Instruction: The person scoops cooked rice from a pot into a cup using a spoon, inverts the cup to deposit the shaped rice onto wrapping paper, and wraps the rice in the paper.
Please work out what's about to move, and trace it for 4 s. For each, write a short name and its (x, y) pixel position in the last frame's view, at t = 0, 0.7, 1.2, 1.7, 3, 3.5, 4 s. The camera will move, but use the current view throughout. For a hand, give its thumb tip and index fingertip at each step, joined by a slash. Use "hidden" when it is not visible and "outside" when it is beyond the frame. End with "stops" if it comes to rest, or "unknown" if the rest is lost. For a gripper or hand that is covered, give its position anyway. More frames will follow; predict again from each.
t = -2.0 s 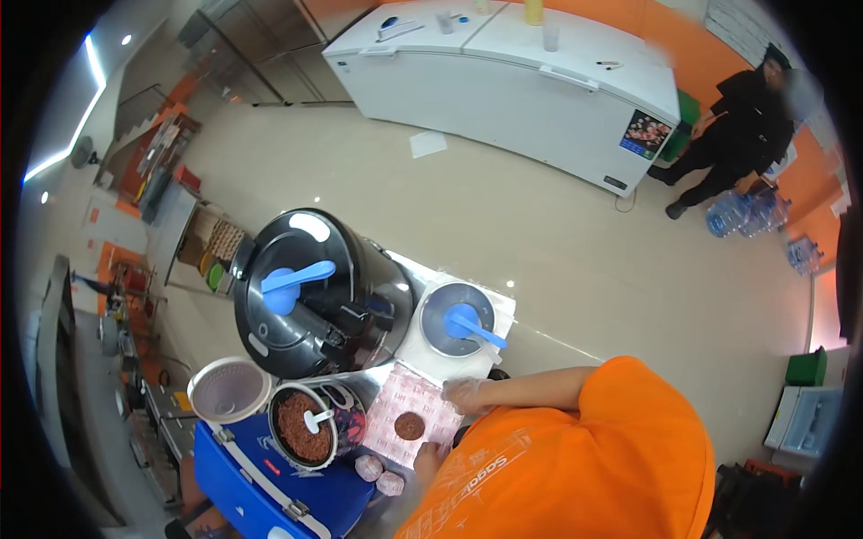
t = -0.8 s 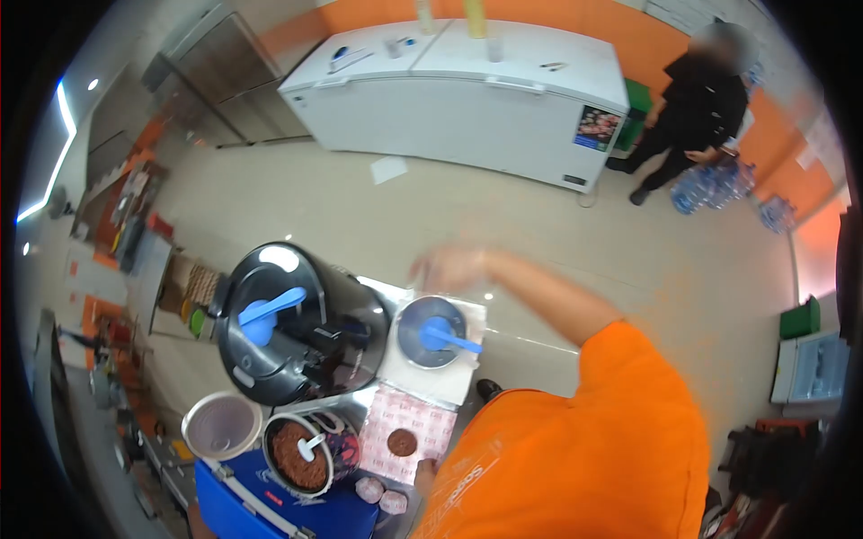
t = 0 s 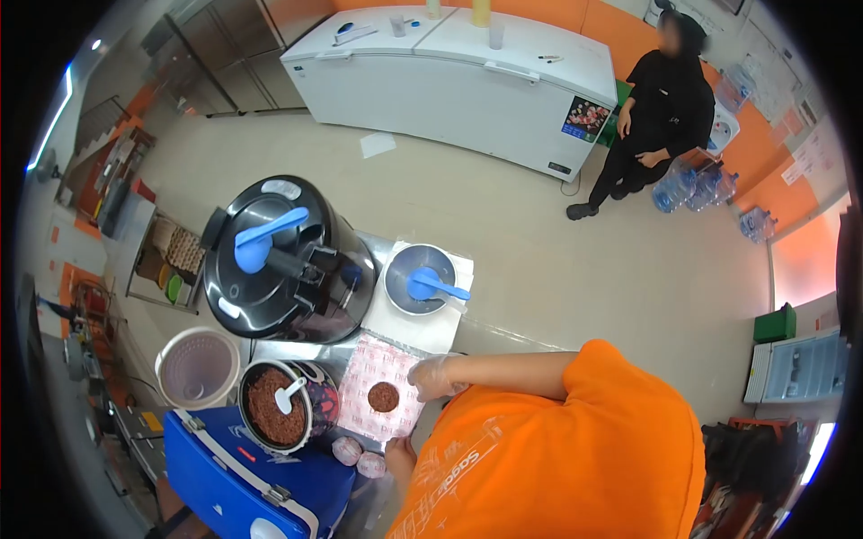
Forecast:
left hand: (409, 439)/(406, 440) (401, 446)/(395, 447) (406, 454)/(399, 454) (406, 454)/(404, 458) (409, 447)/(405, 451) stops
right hand: (424, 398)/(425, 387) (420, 410)/(417, 395) (414, 439)/(408, 436) (414, 443)/(412, 440) (406, 448)/(406, 443) stops

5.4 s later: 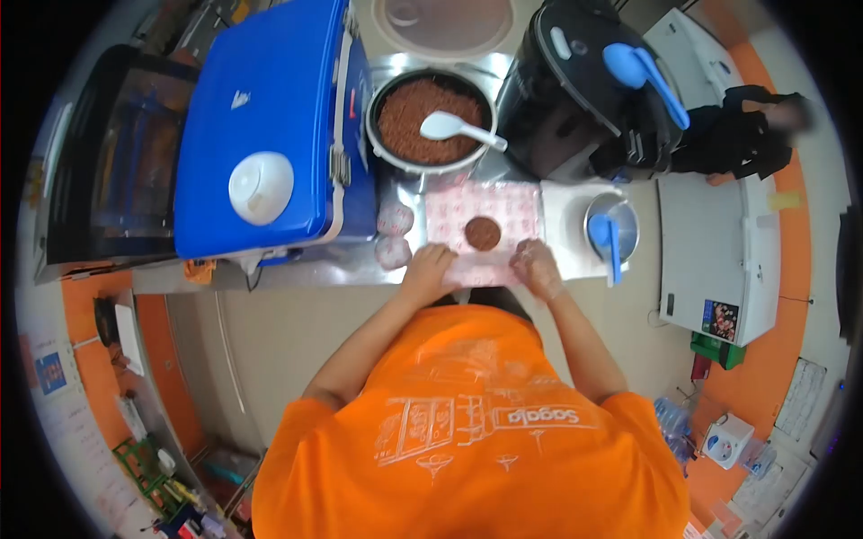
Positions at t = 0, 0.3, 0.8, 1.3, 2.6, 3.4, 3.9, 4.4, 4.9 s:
left hand: (455, 280)/(452, 260) (449, 272)/(448, 271) (448, 287)/(446, 284) (447, 262)/(442, 262) (488, 276)/(492, 249) stops
right hand: (516, 265)/(518, 265) (522, 267)/(523, 264) (527, 281)/(529, 280) (538, 252)/(538, 248) (550, 228)/(550, 227) (537, 233)/(537, 238) (527, 229)/(532, 220) (498, 203)/(495, 193) (497, 208)/(492, 204)

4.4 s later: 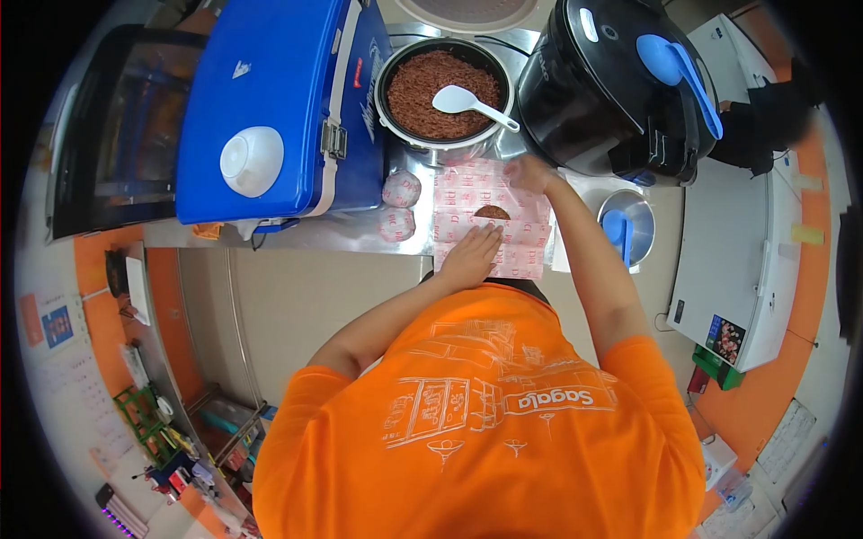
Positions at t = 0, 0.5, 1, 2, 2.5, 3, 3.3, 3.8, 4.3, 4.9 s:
pink-printed wrapping paper sheet: (492, 205) (490, 206) (487, 223) stops
left hand: (492, 265)/(501, 237) (489, 266)/(497, 237) (489, 264)/(496, 235) (478, 249)/(489, 226) (479, 250)/(490, 227) (461, 252)/(469, 224) (466, 246)/(475, 226) (460, 240)/(468, 230) (464, 228)/(466, 226) (467, 221)/(463, 197)
right hand: (509, 184)/(508, 174) (508, 190)/(504, 184) (501, 214)/(504, 214) (509, 243)/(506, 233) (516, 246)/(513, 224) (511, 247)/(506, 226) (510, 247)/(506, 226) (525, 245)/(518, 229) (524, 226)/(523, 224) (526, 214)/(525, 200)

